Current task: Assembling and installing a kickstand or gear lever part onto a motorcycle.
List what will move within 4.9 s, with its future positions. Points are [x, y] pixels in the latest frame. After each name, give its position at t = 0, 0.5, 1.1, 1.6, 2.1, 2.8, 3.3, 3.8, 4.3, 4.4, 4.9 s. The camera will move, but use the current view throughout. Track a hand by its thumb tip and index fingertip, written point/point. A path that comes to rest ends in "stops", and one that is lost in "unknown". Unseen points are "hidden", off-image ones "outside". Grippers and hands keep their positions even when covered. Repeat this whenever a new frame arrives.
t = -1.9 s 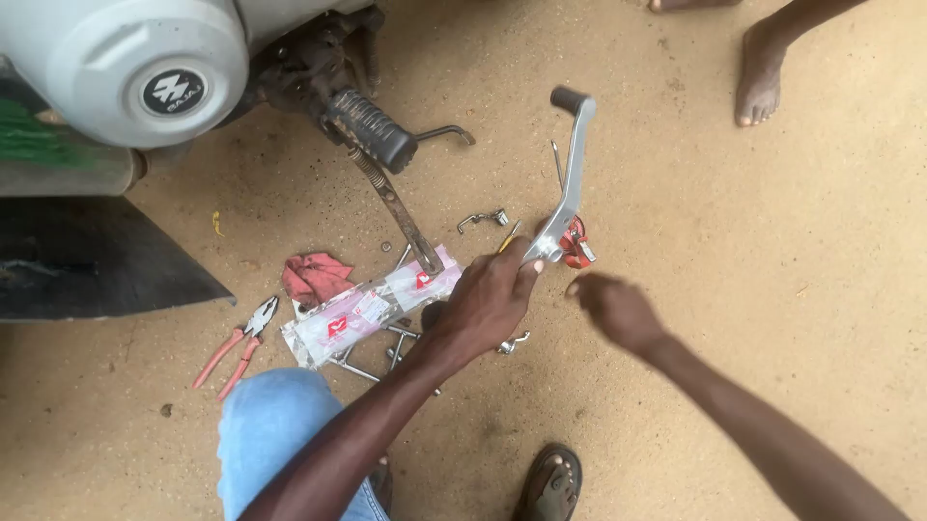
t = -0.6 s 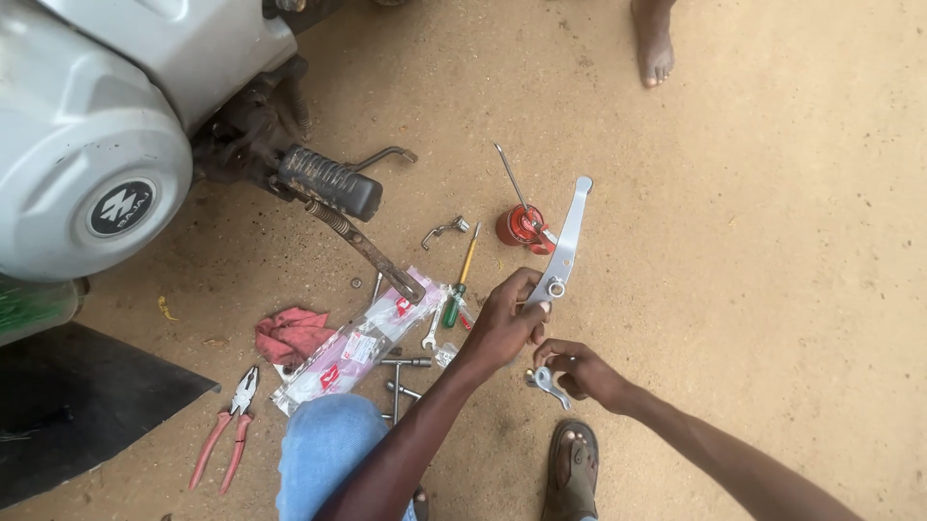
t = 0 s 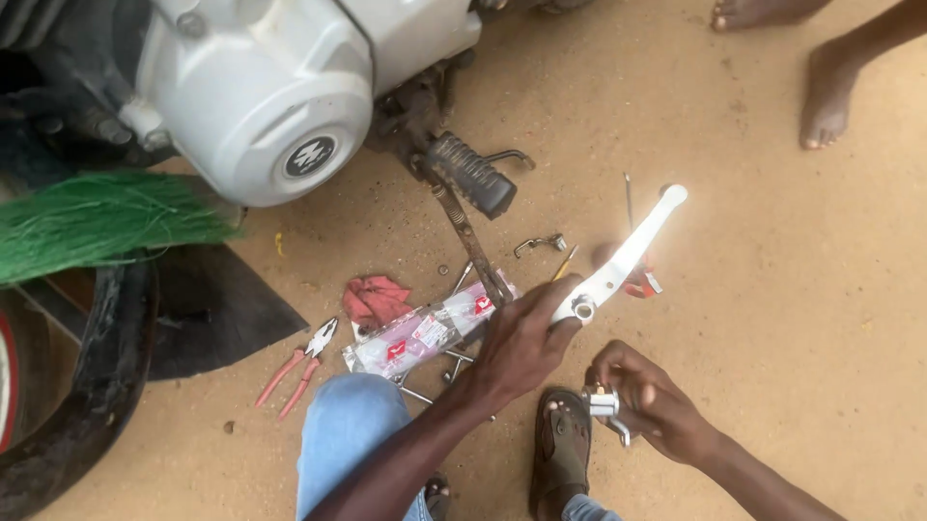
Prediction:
long silver gear lever with rubber pegs: [584, 305] [424, 234] [424, 242] [448, 313] [459, 328] [497, 353] [502, 392] [505, 388] [491, 396] stops
small silver linkage clamp arm: [607, 410] [530, 251] [422, 211] [382, 195] [354, 193] [362, 173] [371, 170] [363, 173] [371, 183] [374, 200] [390, 232]
left hand: [571, 315]/[578, 281] [425, 248]/[434, 249] [425, 258]/[431, 235] [426, 291]/[435, 301] [454, 349]/[461, 314] [485, 351]/[470, 387] [486, 396]/[495, 376] [479, 396]/[486, 375] [409, 246]/[386, 224] [379, 229]/[325, 180] [374, 220]/[373, 205]
right hand: [647, 375]/[605, 390] [537, 254]/[537, 232] [473, 217]/[476, 178] [450, 178]/[446, 148] [434, 171]/[426, 140] [426, 155]/[435, 141] [429, 154]/[409, 127] [420, 151]/[400, 148] [414, 166]/[398, 164] [407, 183]/[394, 179] [405, 206]/[390, 203]

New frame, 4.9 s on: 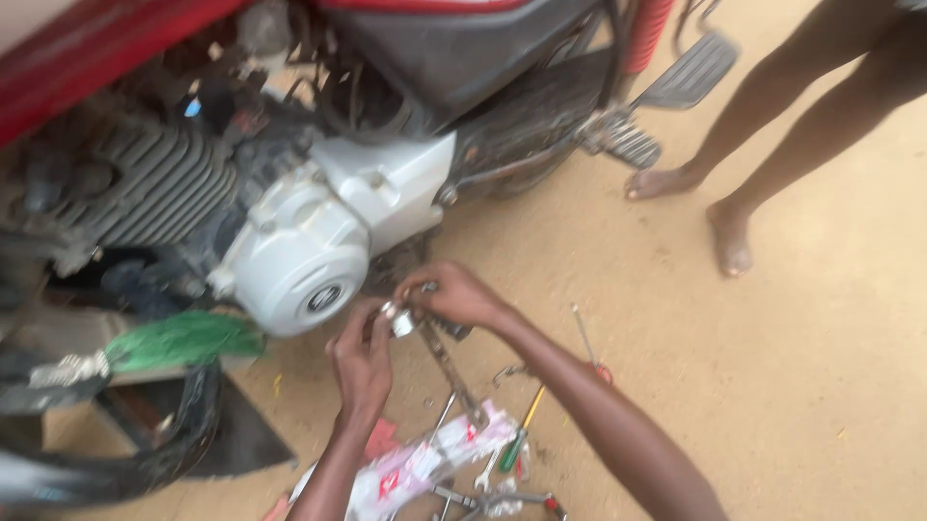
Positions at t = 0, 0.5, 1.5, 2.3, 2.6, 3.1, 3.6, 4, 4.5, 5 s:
small silver linkage clamp arm: [400, 317] [386, 304] [390, 291] [395, 295] [399, 292] [400, 293] [401, 299] [400, 290] [402, 283] [410, 296]
left hand: [386, 316]/[386, 304] [370, 307]/[366, 298] [371, 296]/[377, 292] [398, 306]/[399, 288] [402, 306]/[413, 291] [398, 300]/[399, 283] [399, 300]/[389, 306] [384, 297]/[391, 309] [383, 298]/[400, 305] [390, 307]/[402, 290]
right hand: [409, 305]/[398, 304] [402, 323]/[398, 285] [405, 309]/[400, 276] [406, 293]/[394, 270] [407, 295]/[397, 265] [419, 301]/[397, 270] [411, 315]/[401, 292] [406, 288]/[399, 286] [402, 298]/[393, 282] [418, 311]/[405, 283]

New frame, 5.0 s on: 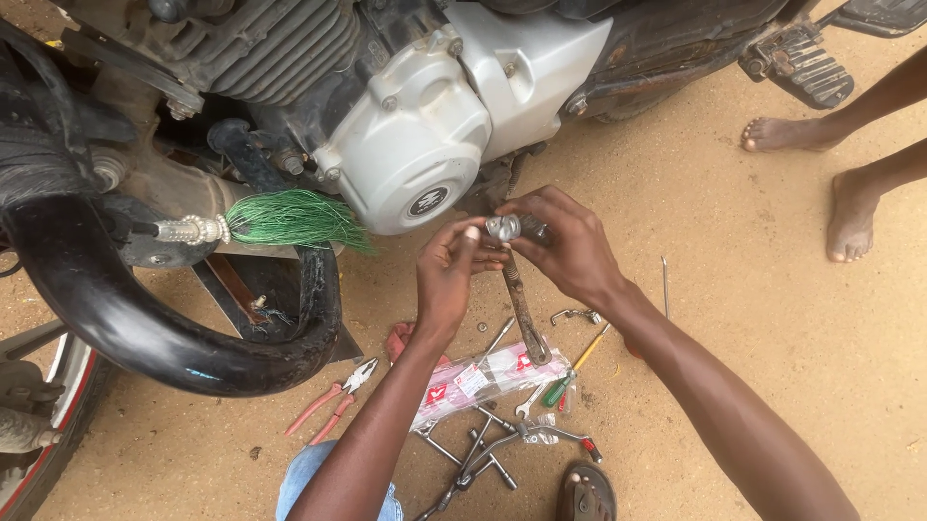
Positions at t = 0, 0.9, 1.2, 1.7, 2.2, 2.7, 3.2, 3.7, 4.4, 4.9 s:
small silver linkage clamp arm: [501, 227] [489, 203] [490, 200] [485, 189] [480, 186] [480, 185] [480, 184] [477, 182] stops
left hand: [477, 236]/[489, 219] [479, 236]/[479, 219] [475, 236]/[477, 216] [469, 227]/[470, 209] [471, 222]/[469, 203] [470, 221]/[467, 202] [468, 220]/[467, 201] [465, 215]/[464, 197] stops
right hand: [509, 245]/[501, 212] [509, 220]/[510, 182] [505, 211]/[507, 183] [508, 195]/[505, 171] [510, 199]/[494, 165] [511, 199]/[498, 168] [509, 202]/[496, 169] [508, 202]/[491, 169] [516, 198]/[492, 170] [519, 216]/[487, 178]

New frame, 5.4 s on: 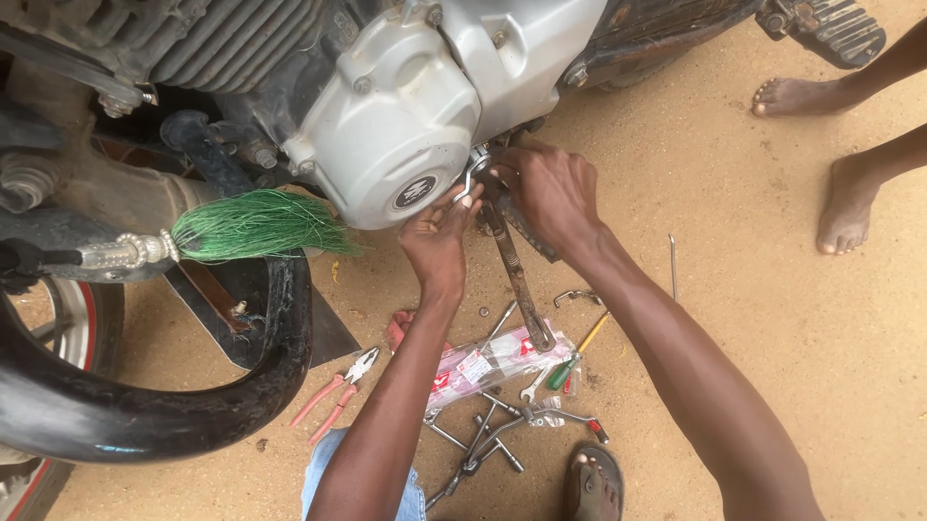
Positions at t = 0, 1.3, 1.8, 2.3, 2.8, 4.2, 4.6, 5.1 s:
small silver linkage clamp arm: [475, 168] [475, 165] [476, 168] [473, 169] [471, 172] [490, 195] [495, 188] [488, 192]
left hand: [464, 201]/[461, 184] [466, 205]/[461, 189] [463, 202]/[464, 189] [461, 205]/[460, 191] [460, 208]/[457, 193] [472, 232]/[481, 218] [474, 229]/[484, 215] [473, 226]/[465, 197]
right hand: [504, 166]/[500, 161] [506, 159]/[504, 149] [531, 167]/[532, 156] [498, 161]/[493, 157] [491, 170]/[492, 162] [507, 186]/[502, 171] [496, 215]/[483, 203] [517, 186]/[513, 178]

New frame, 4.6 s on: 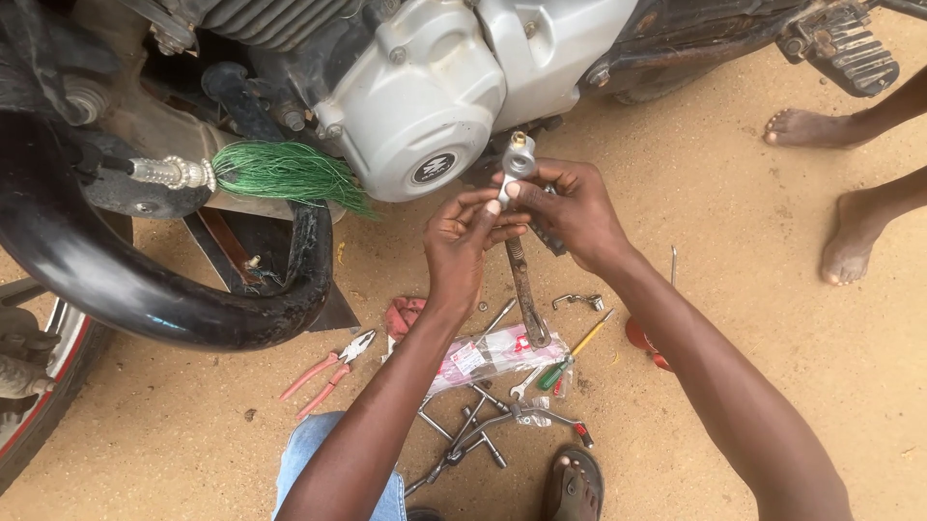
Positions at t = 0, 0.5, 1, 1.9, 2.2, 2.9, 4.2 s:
long silver gear lever with rubber pegs: [516, 412] [516, 412] [516, 412] [516, 412] [516, 412] [516, 412] [591, 355]
small silver linkage clamp arm: [516, 165] [507, 172] [508, 155] [505, 151] [501, 178] [649, 301] [811, 348]
left hand: [491, 203]/[502, 191] [489, 204]/[484, 175] [498, 176]/[499, 173] [487, 166]/[491, 164] [482, 187]/[477, 160] [538, 330]/[541, 324] [588, 387]/[590, 387]
right hand: [514, 191]/[502, 179] [536, 168]/[533, 160] [522, 157]/[518, 143] [536, 155]/[528, 141] [536, 196]/[530, 178] [650, 297]/[626, 290] [815, 334]/[818, 338]

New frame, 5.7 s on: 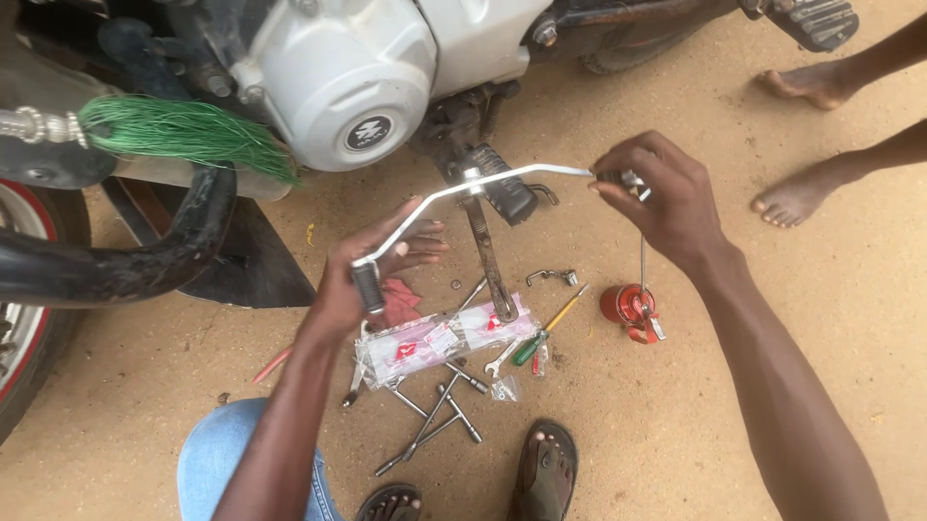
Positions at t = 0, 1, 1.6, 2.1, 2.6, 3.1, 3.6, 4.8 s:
long silver gear lever with rubber pegs: [472, 181] [451, 148] [447, 140] [454, 134] [451, 132] stops
small silver linkage clamp arm: [634, 184] [576, 105] [591, 94] [561, 317] hidden hidden hidden hidden
small thin metal pin: hidden hidden hidden hidden hidden hidden [454, 317] [438, 270]
left hand: [408, 241]/[418, 199] [408, 197]/[409, 174] [400, 189]/[400, 174] [404, 177]/[405, 167] [401, 175]/[403, 164] stops
right hand: [592, 190]/[600, 175] [544, 123]/[548, 101] [548, 98]/[562, 79] [545, 321]/[538, 321] [488, 368]/[490, 368] [468, 347]/[477, 346] [462, 326]/[466, 317] [451, 272]/[454, 274]

